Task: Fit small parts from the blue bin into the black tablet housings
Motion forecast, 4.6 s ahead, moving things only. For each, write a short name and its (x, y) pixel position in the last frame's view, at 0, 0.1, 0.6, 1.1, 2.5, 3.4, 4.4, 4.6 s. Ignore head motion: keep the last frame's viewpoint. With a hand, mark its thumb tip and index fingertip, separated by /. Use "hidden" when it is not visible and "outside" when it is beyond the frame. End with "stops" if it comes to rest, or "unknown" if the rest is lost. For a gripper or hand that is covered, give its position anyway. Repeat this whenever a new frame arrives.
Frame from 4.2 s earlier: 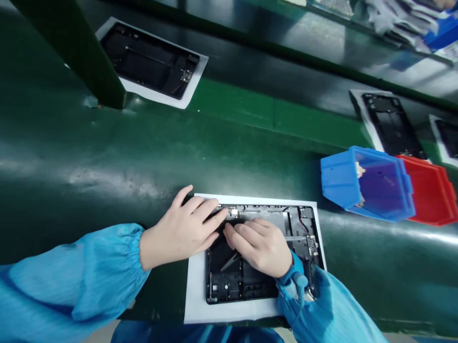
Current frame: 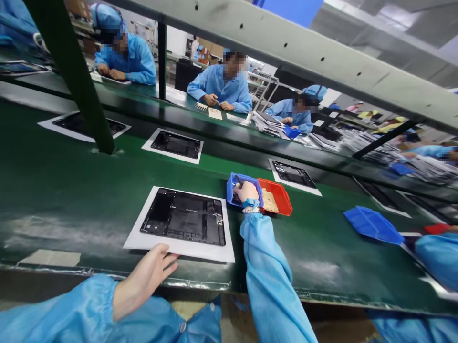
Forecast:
black tweezers: (239, 181) (241, 180) (234, 196) (226, 208) (279, 201) (229, 209) (238, 228) (241, 240)
small flex cable part: hidden hidden (214, 195) (214, 199) (216, 207) (214, 205) (248, 255) (259, 268)
left hand: (168, 248)/(171, 245) (167, 252)/(171, 253) (208, 199)/(210, 195) (211, 200)/(214, 200) (211, 208)/(213, 209) (211, 204)/(211, 204) (219, 185)/(219, 188) (268, 184)/(267, 186)
right hand: (236, 186)/(239, 183) (237, 184)/(240, 181) (222, 193)/(219, 193) (216, 202)/(215, 198) (272, 196)/(271, 198) (215, 206)/(215, 208) (244, 253)/(220, 229) (265, 269)/(227, 252)

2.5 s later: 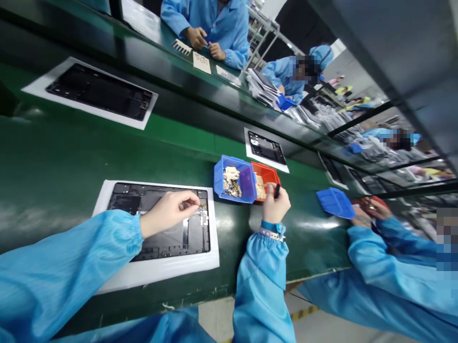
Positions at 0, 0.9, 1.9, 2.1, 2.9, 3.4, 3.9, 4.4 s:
black tweezers: (277, 191) (220, 207) (234, 244) (235, 251) (218, 234) (206, 220) (205, 216) (201, 216)
small flex cable part: (203, 204) (200, 202) (248, 287) (255, 289) (211, 273) (172, 217) (169, 216) (169, 221)
left hand: (197, 206)/(199, 206) (197, 201)/(197, 201) (209, 177)/(209, 180) (269, 171)/(267, 173) (209, 257)/(200, 261) (163, 208)/(159, 220) (161, 212)/(156, 219) (161, 219)/(158, 227)
right hand: (271, 184)/(268, 185) (203, 203)/(201, 205) (243, 284)/(210, 245) (262, 287)/(218, 270) unknown

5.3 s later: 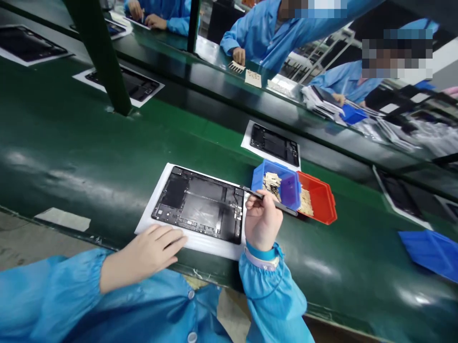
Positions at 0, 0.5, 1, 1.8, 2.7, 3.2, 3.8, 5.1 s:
black tablet housing on white sheet: (200, 204) (186, 214) (188, 210) stops
black tweezers: (268, 201) (276, 232) (219, 174) (201, 175) (200, 173) (201, 173) (200, 173) (204, 175)
small flex cable part: (240, 191) (233, 217) (196, 166) (172, 170) stops
left hand: (175, 250)/(187, 237) (164, 243)/(173, 230) (181, 179)/(180, 180) (162, 176)/(161, 179) (162, 177)/(162, 180) (161, 177)/(161, 180) (162, 177)/(162, 179) (169, 185)/(175, 177)
right hand: (267, 194)/(260, 193) (273, 218)/(261, 212) (214, 166)/(210, 169) (187, 171)/(187, 175) (186, 170)/(187, 175) (186, 171)/(186, 176) (186, 170)/(186, 176) (191, 171)/(191, 176)

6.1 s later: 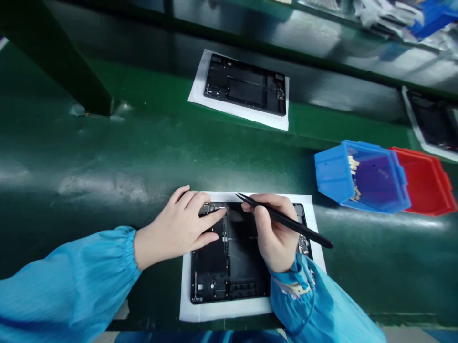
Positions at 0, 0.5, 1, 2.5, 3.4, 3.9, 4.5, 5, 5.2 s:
black tablet housing on white sheet: (250, 252) (250, 252) (250, 252) (250, 248) (272, 276) (288, 254) (275, 210) (298, 89) (299, 94)
black tweezers: (284, 220) (245, 221) (230, 242) outside (399, 280) (373, 269) (378, 252) (406, 284) (403, 284)
left hand: (213, 228)/(225, 208) (198, 225)/(189, 231) (196, 227)/(207, 212) (215, 209)/(226, 197) (252, 271)/(249, 253) (288, 232)/(285, 216) (212, 205)/(207, 207) (275, 83)/(263, 83) (282, 83)/(271, 79)
right hand: (254, 205)/(251, 199) (225, 213)/(217, 205) (228, 230)/(225, 231) (307, 333)/(280, 322) (378, 286)/(354, 225) (358, 263)/(333, 249) (353, 245)/(345, 215) (372, 261)/(407, 246) (369, 261)/(401, 247)

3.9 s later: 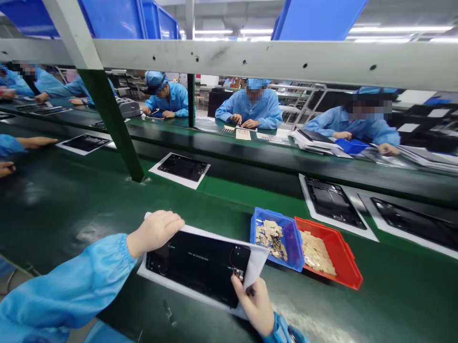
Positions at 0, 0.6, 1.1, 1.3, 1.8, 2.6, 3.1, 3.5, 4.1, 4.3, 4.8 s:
black tablet housing on white sheet: (197, 266) (208, 246) (241, 179) (243, 182) (225, 179) stops
black tweezers: (250, 290) (261, 281) (260, 295) (261, 297) (261, 296) (287, 235) (245, 263) (241, 263) (336, 269) (340, 262) (239, 264)
left hand: (176, 222)/(181, 220) (164, 225)/(164, 231) (222, 175)/(218, 174) (226, 175)/(222, 173) (207, 224)/(209, 215) (214, 234)/(217, 224) (220, 245)/(221, 247) (220, 246)/(221, 249) (218, 245)/(219, 249) stops
right hand: (235, 277)/(233, 276) (241, 270)/(246, 252) (249, 282)/(252, 259) (250, 283)/(252, 261) (260, 271)/(249, 260) (264, 228)/(265, 228) (229, 250)/(233, 247) (224, 251)/(223, 245) (308, 246)/(307, 245) (327, 256)/(327, 254) (223, 255)/(220, 254)

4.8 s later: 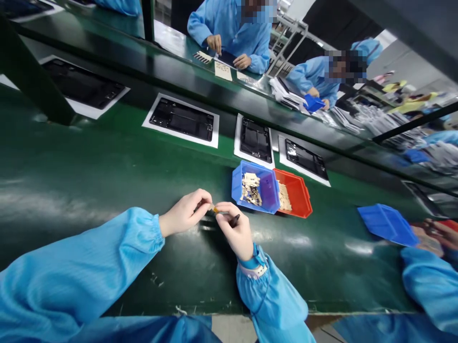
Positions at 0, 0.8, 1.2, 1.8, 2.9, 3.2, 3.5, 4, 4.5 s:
black tablet housing on white sheet: (256, 139) (256, 139) (256, 139) (256, 139) (256, 139) (256, 139) (256, 139) (256, 139) (219, 126)
black tweezers: (234, 220) (229, 222) (286, 232) (280, 229) (220, 220) (219, 222) (217, 223) (235, 223) (258, 227)
small flex cable part: (214, 210) (214, 211) (305, 262) (283, 245) (188, 219) (188, 221) (186, 223) (199, 219) (228, 219)
left hand: (208, 205)/(210, 204) (206, 204)/(207, 208) (274, 179)/(273, 183) (265, 197)/(254, 212) (179, 214)/(173, 220) (179, 216)/(174, 223) (180, 218)/(176, 226) (184, 189)/(180, 202) (203, 119)/(198, 117)
right hand: (216, 213)/(212, 212) (216, 214)/(213, 215) (303, 262)/(260, 240) (286, 252)/(251, 201) (205, 218)/(205, 209) (205, 220)/(203, 215) (205, 222)/(199, 217) (223, 219)/(218, 215) (246, 221)/(239, 219)

